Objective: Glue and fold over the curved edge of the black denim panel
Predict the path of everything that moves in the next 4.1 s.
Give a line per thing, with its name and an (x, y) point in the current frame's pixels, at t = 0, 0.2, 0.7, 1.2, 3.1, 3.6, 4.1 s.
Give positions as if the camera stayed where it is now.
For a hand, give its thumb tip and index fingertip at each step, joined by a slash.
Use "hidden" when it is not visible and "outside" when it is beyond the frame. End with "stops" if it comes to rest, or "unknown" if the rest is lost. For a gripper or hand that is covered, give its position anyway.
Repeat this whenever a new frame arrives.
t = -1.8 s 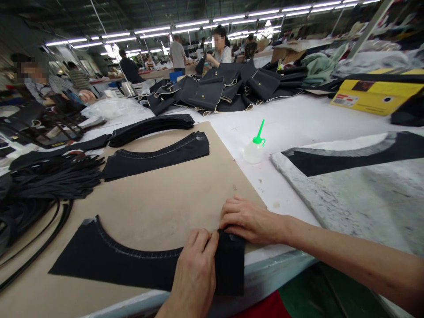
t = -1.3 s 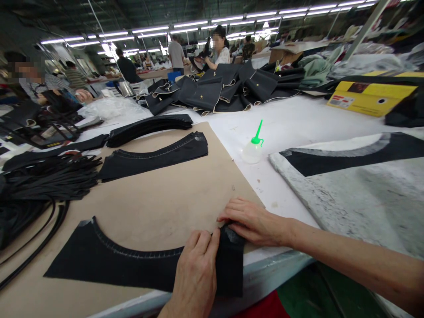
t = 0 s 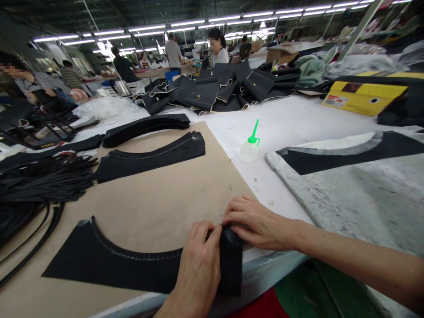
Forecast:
curved black denim panel: (139, 274) (140, 274) (138, 273) (140, 272) hidden (125, 265) (122, 264)
right hand: (236, 228)/(225, 230) (237, 228)/(224, 231) (243, 232)/(224, 233) (245, 243)/(223, 231) unknown

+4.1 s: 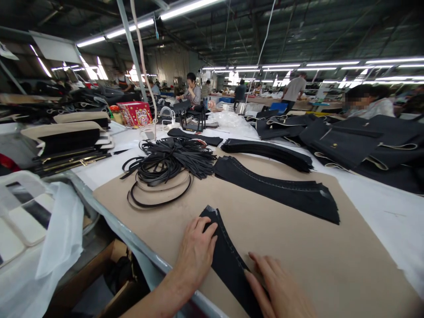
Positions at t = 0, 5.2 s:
curved black denim panel: (237, 278) outside
left hand: (210, 235)/(219, 225) (249, 268)/(245, 257)

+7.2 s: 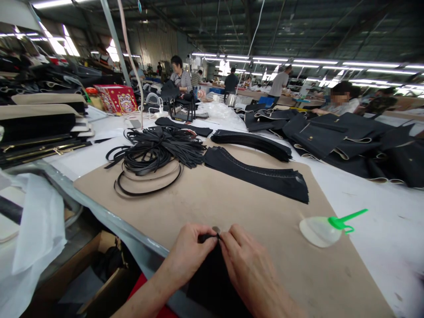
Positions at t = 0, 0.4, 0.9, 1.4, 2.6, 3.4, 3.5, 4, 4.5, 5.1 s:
curved black denim panel: (215, 290) (217, 289) (216, 290) (214, 292) (217, 296) (211, 300) (210, 300) (212, 304) (215, 305) (218, 305)
left hand: (220, 239)/(224, 244) (215, 240)/(218, 247) (215, 236)/(216, 241) (215, 240)/(217, 238) (215, 244)/(214, 248) (216, 244)/(213, 249) (215, 245)/(213, 250) (214, 247)/(213, 253) (219, 247)/(215, 254) (220, 245)/(219, 250)
right hand: (227, 242)/(220, 247) (229, 238)/(223, 246) (222, 243)/(222, 240) (225, 241)/(219, 245) (225, 251)/(221, 250) (225, 255)/(212, 248) (225, 256)/(212, 246) (226, 253)/(217, 248) (228, 255)/(220, 251) (231, 255)/(224, 256)

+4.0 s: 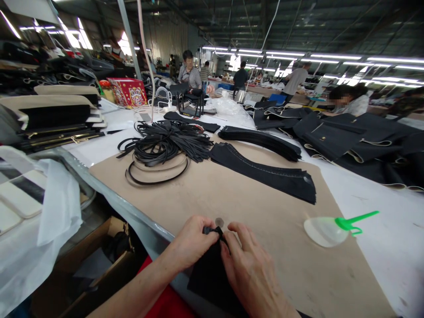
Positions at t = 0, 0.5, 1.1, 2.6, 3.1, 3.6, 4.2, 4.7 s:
curved black denim panel: (215, 284) (218, 286) (221, 286) hidden (174, 180) hidden hidden hidden
right hand: (230, 241)/(221, 237) (232, 244)/(225, 240) (235, 244)/(228, 244) (262, 254)/(258, 232) (284, 245)/(272, 236) outside outside outside

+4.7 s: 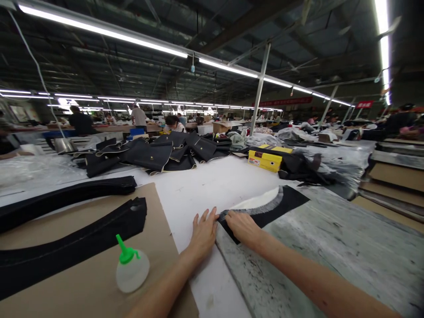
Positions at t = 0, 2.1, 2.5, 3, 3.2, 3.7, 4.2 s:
curved black denim panel: (267, 216) hidden (263, 224) (249, 178) (247, 181) (209, 176) (209, 174)
left hand: (214, 225)/(217, 209) (217, 218)/(215, 211) (215, 216)/(213, 209) (206, 212)/(209, 211) (209, 223)/(202, 213) (242, 261)/(227, 239) (237, 277)/(231, 255)

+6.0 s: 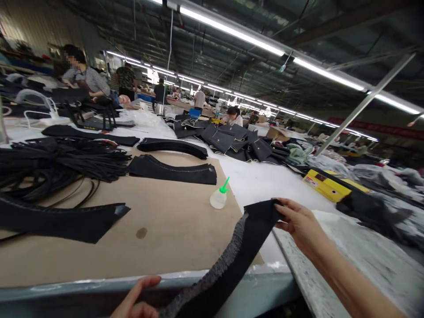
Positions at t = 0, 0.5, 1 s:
curved black denim panel: (229, 267) (184, 244) (199, 252)
right hand: (273, 204)/(272, 201) (254, 235)/(255, 231) unknown

